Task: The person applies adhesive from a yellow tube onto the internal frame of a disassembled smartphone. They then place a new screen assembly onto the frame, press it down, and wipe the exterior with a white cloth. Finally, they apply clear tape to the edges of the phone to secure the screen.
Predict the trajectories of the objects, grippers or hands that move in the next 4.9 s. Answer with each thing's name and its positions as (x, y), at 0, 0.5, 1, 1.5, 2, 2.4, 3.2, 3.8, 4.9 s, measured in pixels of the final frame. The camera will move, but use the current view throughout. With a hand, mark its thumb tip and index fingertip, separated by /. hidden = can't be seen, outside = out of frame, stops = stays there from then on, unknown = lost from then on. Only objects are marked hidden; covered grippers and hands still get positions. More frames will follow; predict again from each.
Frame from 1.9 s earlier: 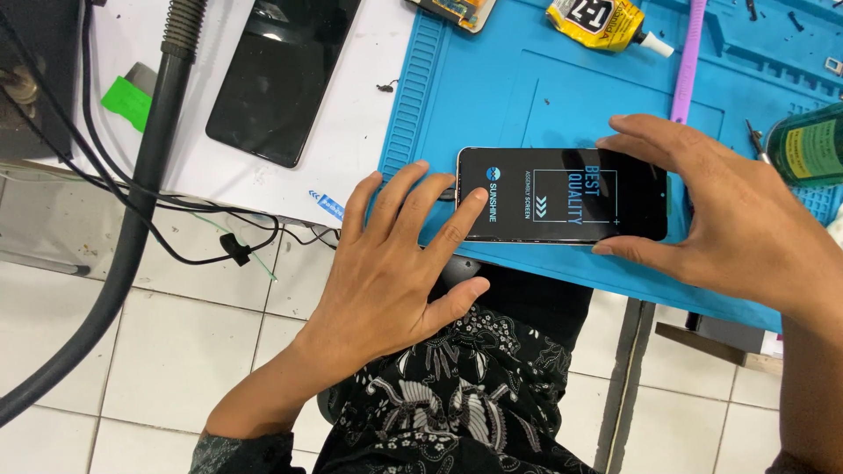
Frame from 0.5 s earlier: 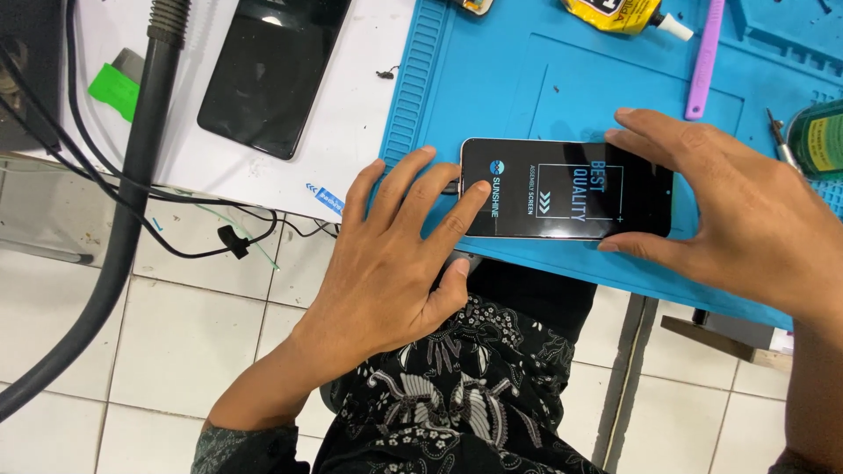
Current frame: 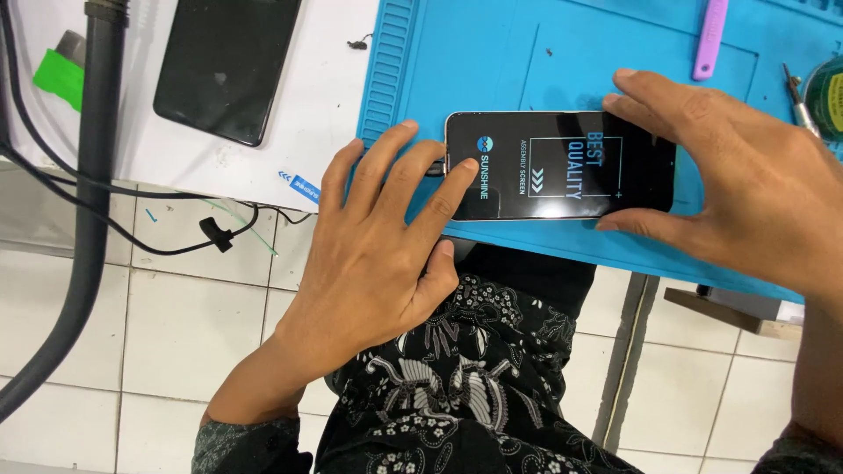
smartphone with peach frame: (560, 166) (563, 162) (564, 166) (569, 167) (564, 169) (568, 171) (590, 192) (598, 339) (564, 334)
printed clear protective film: (560, 166) (565, 162) (567, 167) (571, 168) (567, 170) (571, 171) (591, 194) (597, 346) (559, 343)
black charging cable: (433, 169) (433, 169) (433, 169) (433, 169) (433, 169) (433, 169) (429, 185) hidden hidden
left hand: (444, 237)/(469, 167) (437, 228)/(476, 165) (439, 230)/(478, 170) (443, 233)/(475, 174) (443, 234)/(475, 175) (444, 234)/(474, 174) (451, 253)/(476, 196) (561, 377)/(564, 258) (572, 315)/(547, 280)
right hand: (613, 231)/(625, 74) (671, 250)/(720, 45) (720, 233)/(731, 121) (770, 252)/(718, 170) (799, 227)/(735, 246) (714, 191)/(694, 136) (670, 192)/(664, 169) (655, 356)/(625, 298) (618, 329)/(584, 283)

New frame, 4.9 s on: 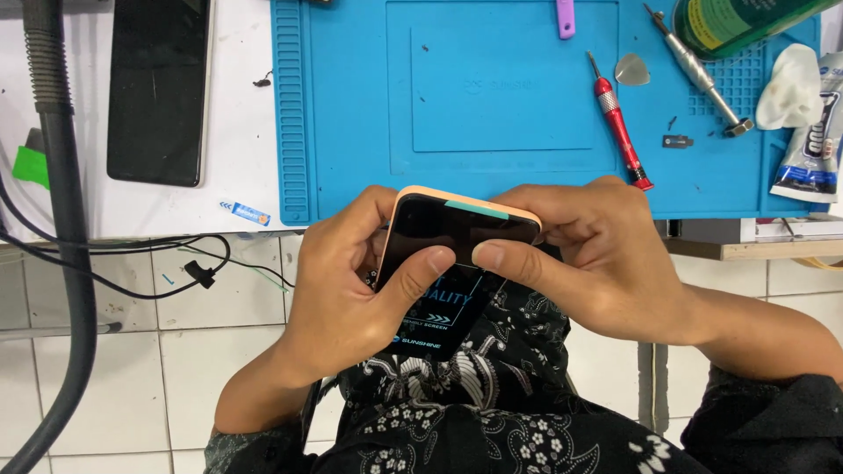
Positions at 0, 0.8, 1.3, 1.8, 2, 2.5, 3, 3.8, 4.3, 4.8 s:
smartphone with peach frame: (448, 270) (449, 263) (469, 248) (513, 228) (528, 230) (543, 272) (536, 290) (533, 282) (531, 284) (526, 281)
printed clear protective film: (445, 279) (448, 270) (471, 252) (515, 232) (529, 234) (542, 277) (535, 297) (532, 287) stops
crumpled white cloth: (790, 90) (790, 90) (790, 90) (799, 77) (797, 150) (635, 222) (682, 184) (681, 185) (658, 225) (580, 239)
left hand: (447, 251)/(434, 230) (455, 231)/(445, 205) (485, 225)/(462, 186) (534, 193)/(510, 163) (551, 195)/(529, 162) (576, 243)/(554, 210) (564, 268)/(538, 234) (560, 270)/(526, 237) (559, 261)/(539, 223) (557, 286)/(532, 258)
right hand: (481, 253)/(458, 224) (477, 222)/(479, 240) (575, 205)/(566, 165) (815, 79)/(832, 78) (799, 148)/(818, 164) (637, 222)/(648, 199) (701, 168)/(666, 182) (669, 166)/(665, 170) (704, 250)/(672, 192) (556, 241)/(560, 225)

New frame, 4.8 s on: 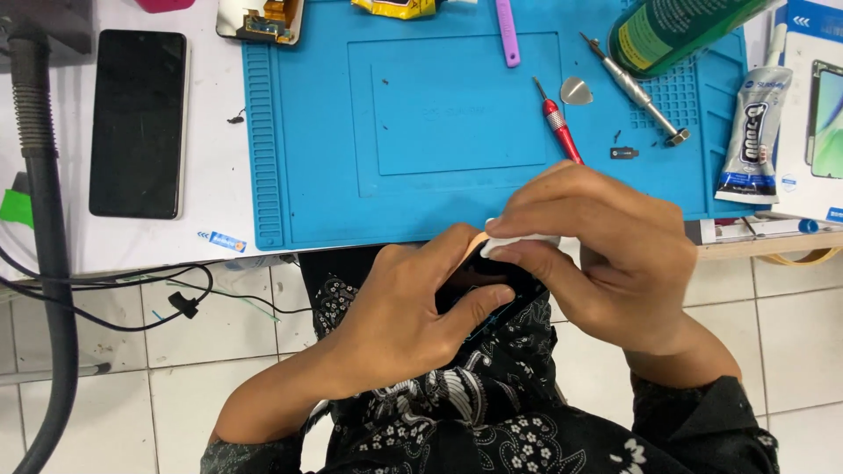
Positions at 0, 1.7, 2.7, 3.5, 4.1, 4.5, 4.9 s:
smartphone with peach frame: (481, 287) (217, 285) (347, 279) (323, 256) (252, 233) (245, 233) (270, 268)
printed clear protective film: (482, 292) (248, 285) (353, 279) (343, 277) (386, 322) (606, 184) (561, 158)
crumpled white cloth: (524, 244) (427, 119) stops
pink tape dispenser: (165, 4) (205, 39) (329, 125) stops
left hand: (507, 289)/(486, 265) (214, 266)/(223, 246) (352, 244)/(346, 220) (277, 250)/(294, 194) (191, 203)/(205, 162) (169, 196)/(182, 159) (213, 230)/(238, 181)
right hand: (496, 245)/(497, 231) (306, 122)/(224, 11) (340, 197)/(342, 200) (357, 225)/(330, 250) (444, 381)/(443, 372) (672, 97)/(669, 99) (617, 46)/(599, 58)

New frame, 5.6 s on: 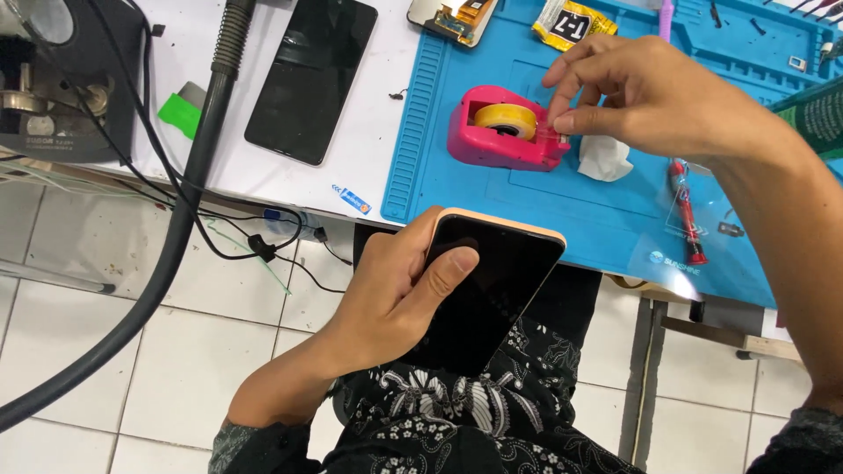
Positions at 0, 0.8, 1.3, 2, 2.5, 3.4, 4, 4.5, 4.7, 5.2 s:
smartphone with peach frame: (477, 290) (470, 281) (475, 281) (499, 308) (509, 333) (517, 302) (500, 292) stops
piece of clear tape: hidden hidden (595, 76) (508, 238) (546, 280) (504, 253) (489, 230) (490, 222) (505, 220) (507, 221)
piece of clear tape: hidden hidden hidden hidden hidden hidden (563, 131) (607, 107) (594, 255) (570, 258)
left hand: (471, 252)/(430, 275) (465, 239)/(456, 257) (472, 236)/(477, 241) (505, 269)/(498, 269) (530, 308)/(518, 188) (511, 280)/(507, 257) (497, 255)/(490, 237) (500, 247)/(488, 231) (510, 244)/(505, 232) (513, 244)/(504, 237)
right hand: (560, 130)/(556, 125) (588, 111)/(584, 122) (586, 118)/(620, 100) (507, 246)/(542, 239) (559, 268)/(584, 273) (586, 125)/(564, 123) (575, 126)/(575, 131) (602, 111)/(637, 99) (637, 237)/(629, 266) (547, 283)/(622, 240)

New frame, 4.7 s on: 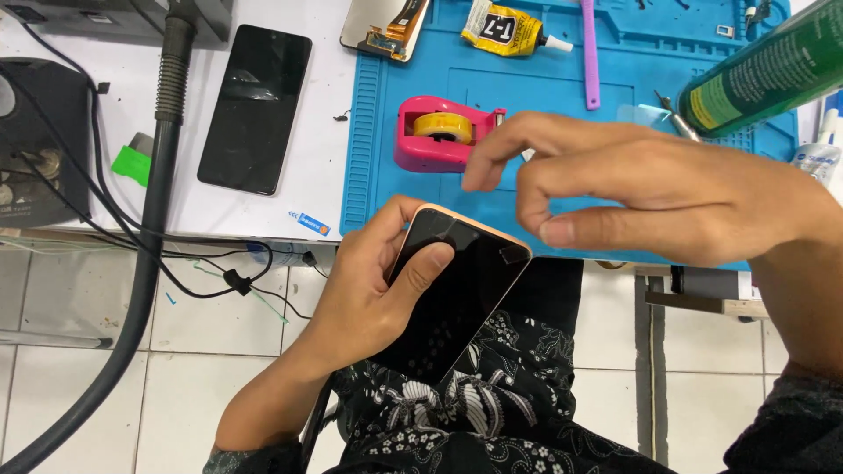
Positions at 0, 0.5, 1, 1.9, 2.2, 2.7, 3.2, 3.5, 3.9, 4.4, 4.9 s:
smartphone with peach frame: (444, 292) (444, 293) (482, 322) (453, 262) (475, 233) (482, 216) (486, 248) (516, 223) (498, 216) (448, 267) (419, 266)
black charging cable: hidden hidden hidden hidden hidden hidden hidden (388, 248) (372, 200) (326, 236) (347, 206)
piece of clear tape: (441, 226) (446, 227) (437, 215) (421, 196) (456, 149) (505, 134) hidden hidden hidden hidden hidden
piece of clear tape: (515, 250) (511, 254) (548, 339) (492, 201) (531, 163) (557, 162) (566, 187) hidden hidden hidden hidden
left hand: (446, 249)/(447, 237) (451, 249)/(448, 242) (448, 308)/(461, 280) (436, 218)/(431, 204) (458, 252)/(462, 207) (449, 291)/(416, 296) (439, 303)/(441, 280) (345, 271)/(332, 237) (421, 271)/(421, 215) (395, 255)/(381, 238) (395, 245)/(383, 243)
right hand: (545, 228)/(551, 255) (494, 281)/(555, 230) (547, 322)/(496, 308) (465, 250)/(466, 212) (497, 210)/(496, 184) (521, 205)/(540, 162) (521, 244)/(510, 207) (566, 212)/(583, 189) (555, 229)/(572, 207) (495, 289)/(506, 245) (444, 282)/(453, 258)

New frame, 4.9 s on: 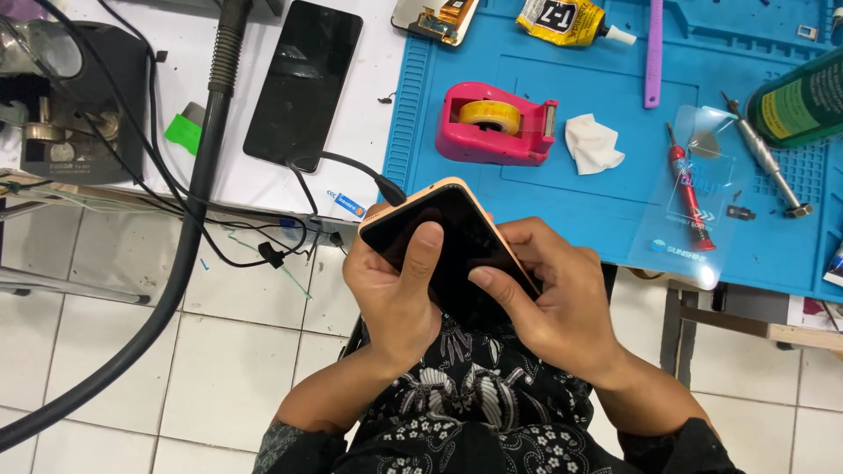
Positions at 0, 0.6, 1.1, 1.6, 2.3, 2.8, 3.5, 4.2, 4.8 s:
smartphone with peach frame: (450, 253) (452, 269) (429, 265) (453, 252) (473, 242) (495, 269) (494, 278) (489, 281) (483, 297)
crumpled white cloth: (593, 144) (593, 144) (593, 144) (610, 168) (541, 273) (561, 224) (560, 250) (559, 243) (598, 205)
black charging cable: (385, 186) (443, 234) (404, 195) (422, 155) (442, 143) (474, 175) (472, 174) (472, 193) (484, 214)
left hand: (430, 229)/(417, 226) (466, 273)/(454, 253) (429, 234)/(408, 236) (442, 195)/(432, 204) (466, 187)/(455, 188) (493, 217)/(481, 220) (489, 221)/(481, 223) (490, 238)/(475, 238) (496, 258)/(475, 253)
right hand: (475, 271)/(486, 248) (489, 257)/(480, 246) (561, 186)/(577, 135) (611, 170)/(618, 189) (526, 269)/(543, 270) (542, 211)/(563, 226) (541, 266)/(567, 250) (536, 245)/(535, 220) (576, 210)/(554, 223)

